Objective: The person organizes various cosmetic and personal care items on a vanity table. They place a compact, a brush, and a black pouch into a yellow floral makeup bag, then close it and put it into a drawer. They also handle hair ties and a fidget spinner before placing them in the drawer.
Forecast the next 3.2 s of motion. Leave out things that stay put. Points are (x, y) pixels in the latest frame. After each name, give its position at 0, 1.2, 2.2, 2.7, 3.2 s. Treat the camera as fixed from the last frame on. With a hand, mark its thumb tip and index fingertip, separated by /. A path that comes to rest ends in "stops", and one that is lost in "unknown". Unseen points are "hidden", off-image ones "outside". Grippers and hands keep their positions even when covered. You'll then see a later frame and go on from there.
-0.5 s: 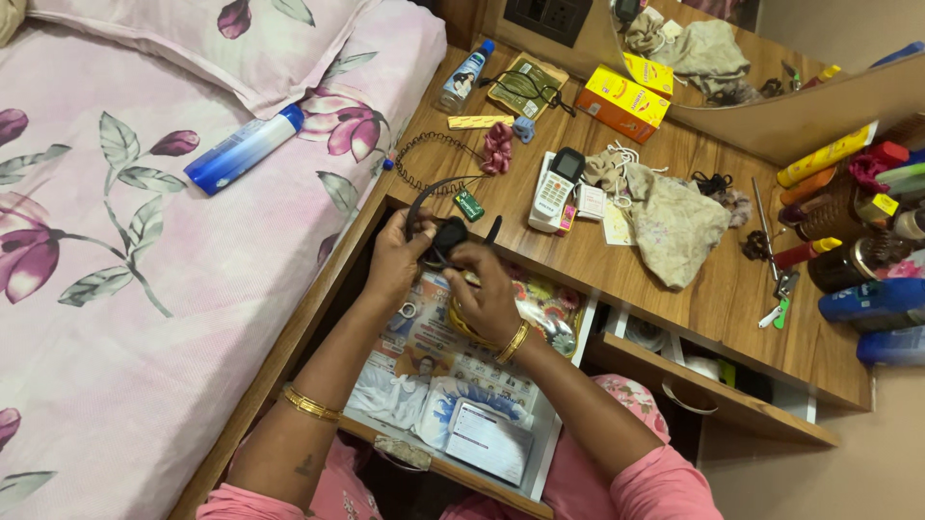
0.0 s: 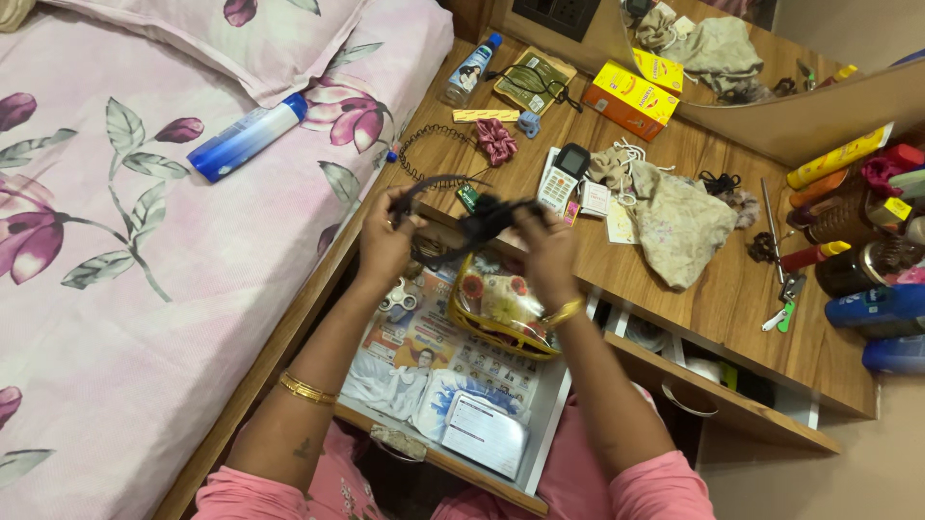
black headband: (434, 214) (388, 233) (405, 308) (420, 291) (413, 322)
black fabric scrunchie: (488, 220) (615, 220) stops
wavy black wire headband: (434, 146) (434, 160) (399, 321) (413, 303) (407, 332)
left hand: (419, 217)/(414, 188) (373, 197)/(394, 197) (429, 300)/(438, 296) (423, 276)/(416, 253) (414, 280)/(408, 255)
right hand: (520, 210)/(516, 204) (449, 186)/(449, 184) (428, 304)/(430, 267) (431, 299)/(435, 281) (421, 329)/(428, 314)

